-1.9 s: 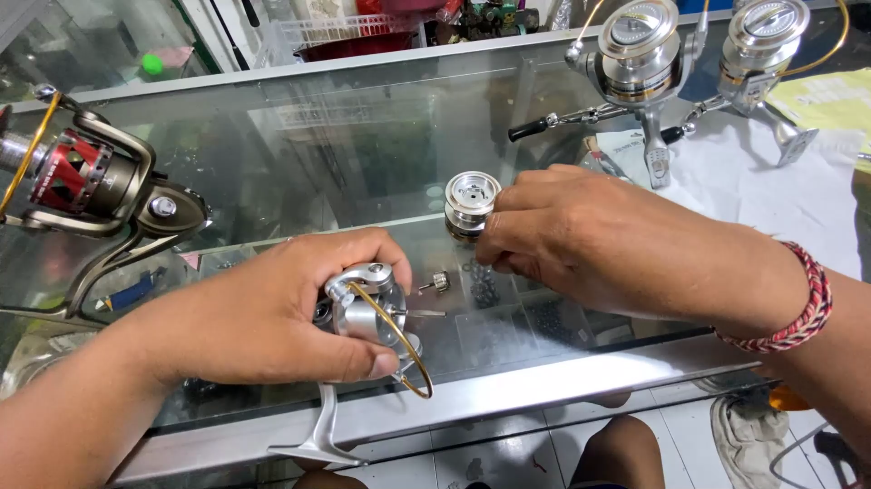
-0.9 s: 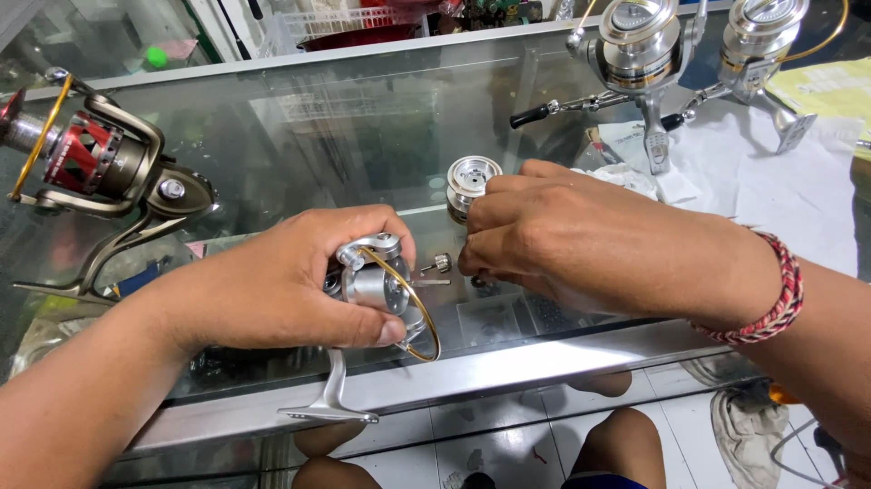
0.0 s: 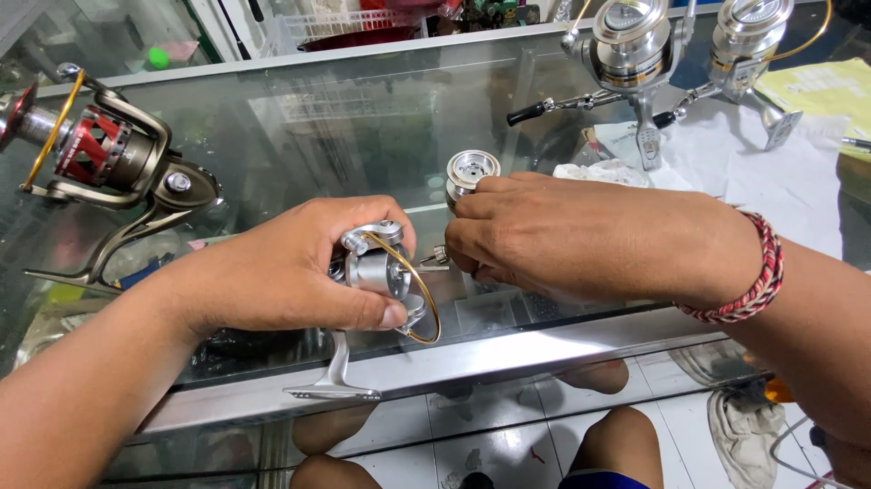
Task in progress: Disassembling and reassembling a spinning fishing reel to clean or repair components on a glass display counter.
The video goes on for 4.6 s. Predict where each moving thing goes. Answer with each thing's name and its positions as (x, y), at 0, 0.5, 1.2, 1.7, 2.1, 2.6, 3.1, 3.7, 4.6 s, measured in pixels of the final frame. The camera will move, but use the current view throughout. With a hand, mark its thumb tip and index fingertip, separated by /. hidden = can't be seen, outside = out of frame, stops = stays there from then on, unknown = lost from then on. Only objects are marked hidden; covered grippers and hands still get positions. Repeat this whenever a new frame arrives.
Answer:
silver spinning reel body with gold bail: (367, 272) (366, 270) (360, 255) (362, 236) (372, 235) (355, 219) stops
small metal shaft washer: hidden hidden (439, 238) (434, 210) (426, 215) hidden hidden hidden hidden
left hand: (405, 318)/(408, 270) (405, 315)/(404, 270) (408, 292)/(407, 244) (415, 268)/(404, 231) (423, 264)/(404, 230) (404, 245)/(384, 202) stops
right hand: (467, 270)/(502, 279) (487, 267)/(464, 268) (448, 235)/(432, 230) (448, 206)/(432, 193) (442, 212)/(424, 207) (487, 137)/(474, 119) (492, 239)/(492, 248) (510, 226)/(488, 247) (491, 233)/(495, 250)

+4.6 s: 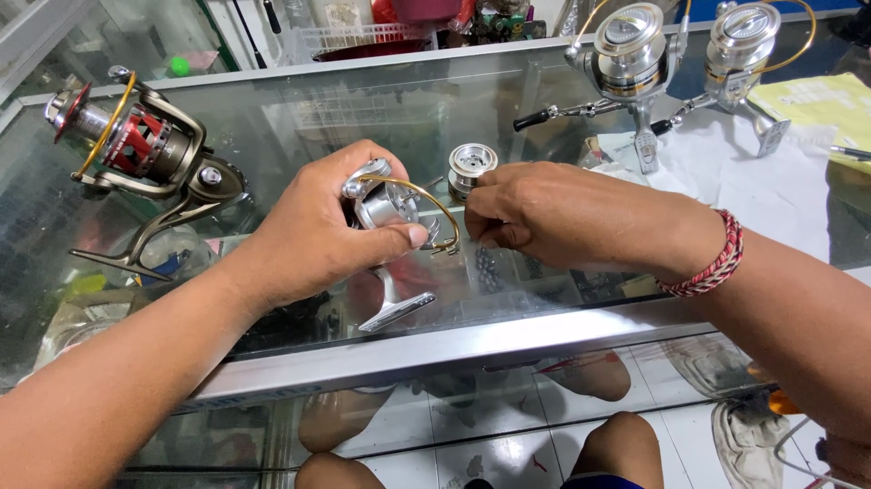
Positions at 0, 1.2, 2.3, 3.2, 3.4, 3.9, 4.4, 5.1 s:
silver spinning reel body with gold bail: (376, 209) (391, 226) (394, 230) (376, 210) (374, 201) (386, 213) (392, 216) (384, 218)
silver and gold spool: (471, 170) (471, 170) (471, 170) (471, 170) (467, 183) (456, 169) (445, 188) (422, 214)
tiny thin ring washer: (479, 242) (456, 204) (433, 219) hidden hidden hidden hidden hidden
left hand: (420, 236)/(401, 198) (437, 259)/(421, 216) (442, 259)/(425, 222) (423, 236)/(403, 192) (420, 225)/(390, 182) (434, 243)/(409, 206) (441, 245)/(402, 220) (420, 255)/(414, 194)
right hand: (500, 227)/(503, 243) (461, 204)/(452, 201) (456, 210)/(432, 212) (464, 174)/(453, 131) (465, 195)/(433, 161) (480, 152)/(457, 121) (471, 181)/(445, 147) (469, 240)/(433, 163)

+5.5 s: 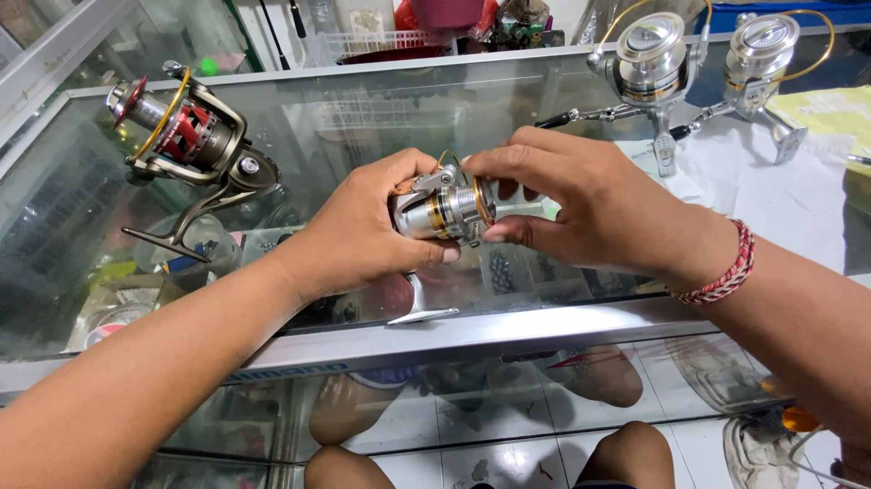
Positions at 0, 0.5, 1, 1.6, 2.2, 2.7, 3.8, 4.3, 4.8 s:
silver spinning reel body with gold bail: (412, 215) (413, 217) (415, 219) (405, 202) (404, 200) (420, 219) (412, 222) (411, 232) (411, 234)
silver and gold spool: (461, 206) (461, 213) (455, 214) (447, 200) (449, 195) (465, 211) (456, 216) (453, 229) (454, 235)
round silver and black drag knob: (568, 223) (568, 223) (568, 223) (568, 223) (509, 183) (495, 176) (490, 189) (483, 202) (487, 210)
left hand: (454, 258)/(445, 198) (457, 258)/(448, 203) (463, 262)/(453, 203) (425, 158)/(432, 189) (464, 220)/(441, 191) (447, 181)/(427, 219) (430, 166)/(425, 216) (431, 171)/(410, 217) (432, 170)/(413, 215)
right hand: (484, 236)/(469, 174) (481, 247)/(473, 176) (482, 238)/(498, 211) (531, 219)/(541, 196) (510, 197)/(521, 168) (488, 201)/(515, 183) (493, 219)/(507, 192) (486, 226)/(498, 204) (482, 229)/(501, 206)

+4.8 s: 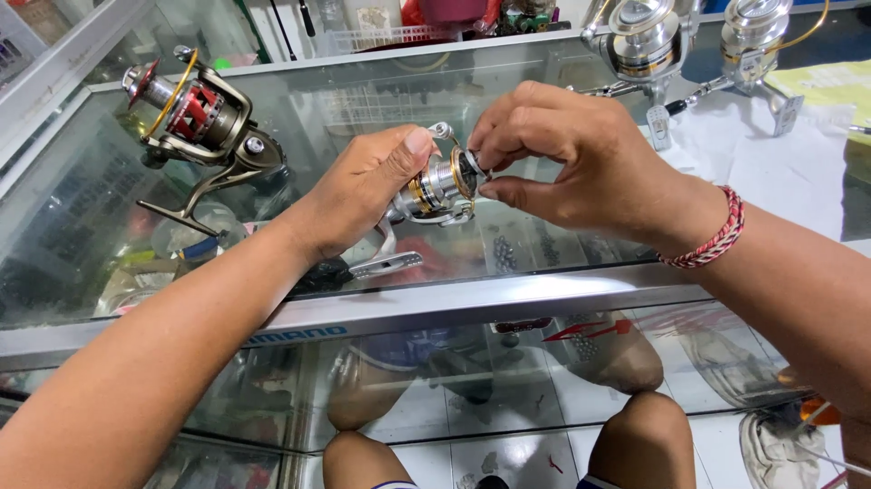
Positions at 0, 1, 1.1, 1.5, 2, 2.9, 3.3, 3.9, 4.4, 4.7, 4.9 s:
round silver and black drag knob: (474, 166) (473, 173) (473, 172) (471, 173) (477, 179) (474, 180) (470, 179) (490, 156) (472, 171) (471, 178) (475, 182)
left hand: (424, 133)/(408, 182) (422, 141)/(404, 182) (421, 141)/(405, 184) (423, 146)/(404, 184) (429, 155)/(411, 182) (431, 155)/(404, 184) (428, 155)/(409, 172) (429, 150)/(408, 179) (424, 146)/(403, 185) (426, 148)/(395, 189) (442, 164)/(418, 181)
right hand: (473, 191)/(490, 166) (480, 190)/(491, 170) (480, 184)/(486, 171) (490, 183)/(485, 173) (488, 196)/(492, 181) (494, 181)/(485, 184) (485, 188)/(479, 183) (497, 159)/(503, 154) (494, 175)/(485, 171) (494, 183)/(483, 178) (479, 191)/(491, 183)

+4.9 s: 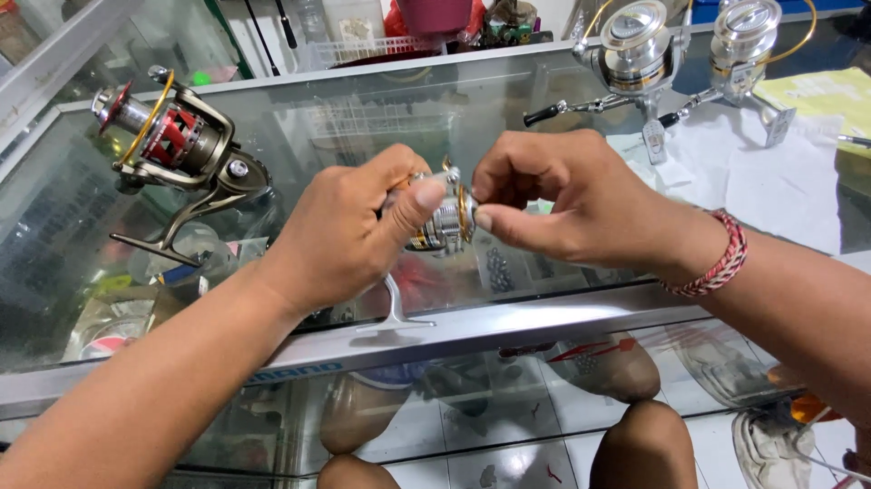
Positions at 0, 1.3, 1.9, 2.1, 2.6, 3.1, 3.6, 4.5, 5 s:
silver spinning reel body with gold bail: (406, 221) (400, 225) (390, 218) (390, 218) (436, 152) (475, 169) (513, 188) (516, 196) (544, 215)
silver and gold spool: (449, 219) (440, 213) (432, 202) (433, 201) (470, 112) (493, 111) (516, 148) (528, 150) (570, 158)
round silver and black drag knob: (472, 208) (467, 201) (461, 195) (461, 192) (492, 86) (502, 73) (519, 125) (534, 125) (586, 123)
silver crank handle with black grip: hidden hidden hidden hidden hidden hidden (339, 263) (369, 205) (435, 291)
left hand: (437, 190)/(411, 206) (424, 170)/(400, 209) (414, 157)/(395, 207) (417, 160)/(400, 207) (426, 84)/(451, 106) (433, 136)/(445, 75) (400, 448)/(394, 390) (386, 209)/(371, 212) (446, 293)/(447, 264)
right hand: (477, 216)/(488, 207) (478, 195)/(489, 188) (479, 202)/(470, 191) (480, 227)/(471, 192) (559, 108)/(547, 121) (540, 229)/(520, 230) (554, 254)/(545, 272) (562, 241)/(553, 264) (646, 288)/(620, 300)

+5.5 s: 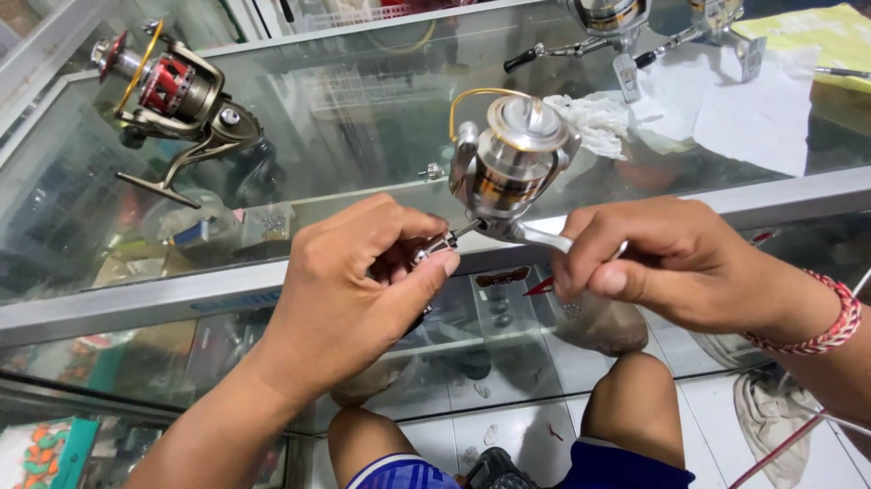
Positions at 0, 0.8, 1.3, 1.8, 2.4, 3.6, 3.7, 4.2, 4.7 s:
silver spinning reel body with gold bail: (499, 201) (477, 241) (447, 148) (360, 85) (378, 62) (408, 98) (409, 100) (415, 110) (412, 108)
silver and gold spool: (519, 149) (488, 190) (456, 88) (355, 36) outside (393, 58) (396, 60) (405, 72) (403, 69)
round silver and black drag knob: (531, 118) (490, 161) (457, 58) (350, 14) outside (387, 42) (391, 45) (399, 57) (398, 56)
silver crank handle with black grip: (429, 258) (404, 310) (392, 208) (359, 165) (329, 127) (359, 179) (360, 182) stops
small silver handle screw cap: (433, 173) hidden hidden hidden (463, 128) (448, 119) (449, 119) (450, 135) (452, 134)
left hand: (448, 255)/(443, 244) (436, 297)/(430, 281) (427, 187)/(394, 134) (423, 60)/(399, 57) (410, 31)/(397, 30) (436, 87)/(425, 72) (443, 84)/(423, 77) (444, 105)/(438, 83) (445, 101)/(439, 81)
right hand: (598, 278)/(571, 296) (568, 336)/(552, 353) (494, 286)/(492, 294) (436, 212)/(407, 161) (457, 139)/(441, 137) (444, 131)/(444, 108) (442, 127)/(444, 111) (445, 148)/(446, 124) (447, 142)/(449, 127)

